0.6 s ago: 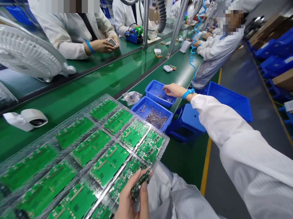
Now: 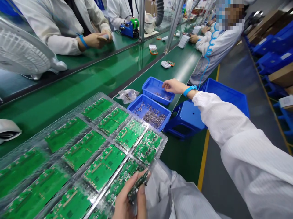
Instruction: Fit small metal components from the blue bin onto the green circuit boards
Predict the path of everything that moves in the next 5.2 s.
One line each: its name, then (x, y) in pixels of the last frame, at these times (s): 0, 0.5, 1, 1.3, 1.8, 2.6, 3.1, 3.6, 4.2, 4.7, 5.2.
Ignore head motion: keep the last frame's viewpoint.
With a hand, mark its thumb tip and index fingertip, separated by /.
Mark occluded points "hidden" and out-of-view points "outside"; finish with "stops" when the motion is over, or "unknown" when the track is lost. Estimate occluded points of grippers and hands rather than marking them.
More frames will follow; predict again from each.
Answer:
green circuit board: (138, 186) (138, 186) (139, 186) (139, 186) (137, 183) (124, 191) (124, 195) (125, 198) (129, 198) (136, 199) (139, 197)
right hand: (166, 90)/(162, 89) (165, 91)/(163, 94) (163, 90)/(159, 88) (163, 91)/(160, 90) (162, 89)/(159, 88) (139, 173)/(134, 164) (138, 194)/(131, 188) (139, 190)/(135, 193) (151, 212)/(138, 203) outside/(147, 203) (157, 218)/(149, 200)

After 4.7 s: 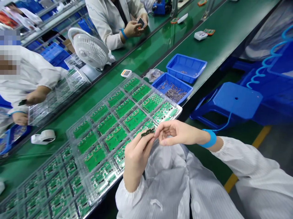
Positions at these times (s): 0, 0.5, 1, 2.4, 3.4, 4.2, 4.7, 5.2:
green circuit board: (148, 133) (150, 133) (148, 131) (148, 129) (141, 134) (143, 134) (148, 131) (149, 129)
left hand: (153, 136)/(156, 135) (154, 137)/(159, 135) (153, 134)/(156, 130) (153, 133)/(156, 128) (149, 137)/(150, 135) (150, 136)/(152, 137) (153, 133)/(155, 135) (155, 131)/(137, 118)
right hand: (160, 147)/(155, 138) (159, 144)/(157, 137) (164, 128)/(165, 121) (177, 70)/(180, 67) (152, 138)/(153, 140) (155, 135)/(153, 139) (157, 132)/(157, 136) (159, 124)/(160, 127)

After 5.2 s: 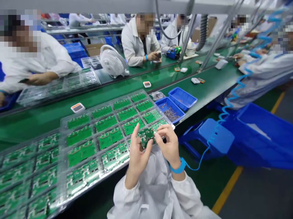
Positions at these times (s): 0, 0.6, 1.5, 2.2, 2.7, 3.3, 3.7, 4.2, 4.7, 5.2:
green circuit board: (146, 136) (145, 142) (144, 141) (146, 133) (155, 115) stops
green circuit board: (149, 118) (149, 118) (149, 118) (149, 118) (149, 118) (147, 117) (137, 122) (141, 137) stops
left hand: (151, 138)/(139, 124) (147, 146)/(146, 133) (146, 144)/(145, 132) (143, 140)/(133, 125) (143, 143)/(147, 137) (144, 143)/(147, 138) (136, 138)/(129, 124) (140, 142)/(133, 127) (139, 138)/(135, 128) (139, 137)/(138, 128)
right hand: (156, 133)/(155, 136) (152, 136)/(153, 141) (151, 135)/(151, 138) (153, 130)/(154, 128) (158, 112)/(156, 112) (147, 121)/(146, 118) (144, 124)/(137, 122) (162, 108)/(160, 107) (166, 105)/(166, 106) (167, 105)/(167, 106)

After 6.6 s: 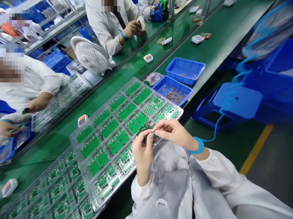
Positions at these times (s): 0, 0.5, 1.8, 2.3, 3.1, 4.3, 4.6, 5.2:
green circuit board: (146, 131) (147, 133) (151, 134) (153, 134) (156, 136) (156, 138) (156, 136) (152, 136)
left hand: (152, 131)/(154, 131) (154, 133)/(153, 135) (156, 134)/(155, 132) (156, 136)/(150, 125) (159, 139)/(157, 128) (160, 141)/(158, 132) (160, 140)/(158, 131) (153, 139)/(151, 133)
right hand: (153, 133)/(153, 133) (153, 137)/(150, 136) (158, 135)/(158, 135) (158, 132)/(160, 132) (158, 127)/(160, 130) (158, 132)/(159, 129) (157, 131)/(159, 130) (169, 87)/(168, 88)

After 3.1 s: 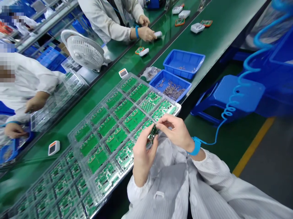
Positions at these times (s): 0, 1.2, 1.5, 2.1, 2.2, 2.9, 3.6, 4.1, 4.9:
green circuit board: (152, 133) (153, 135) (152, 133) (148, 133) stops
left hand: (156, 136)/(154, 125) (157, 138)/(155, 129) (157, 137)/(155, 128) (150, 136)/(148, 130) (150, 137)/(148, 130) (149, 137)/(146, 130) (149, 135)/(147, 130) (148, 136)/(145, 129) (147, 135)/(141, 125)
right hand: (155, 124)/(157, 127) (153, 130)/(156, 126) (152, 129)/(155, 127) (167, 82)/(166, 83) (166, 82)/(166, 83) (165, 81)/(167, 84) (164, 84)/(165, 85) (165, 83)/(166, 84) (162, 82)/(163, 84)

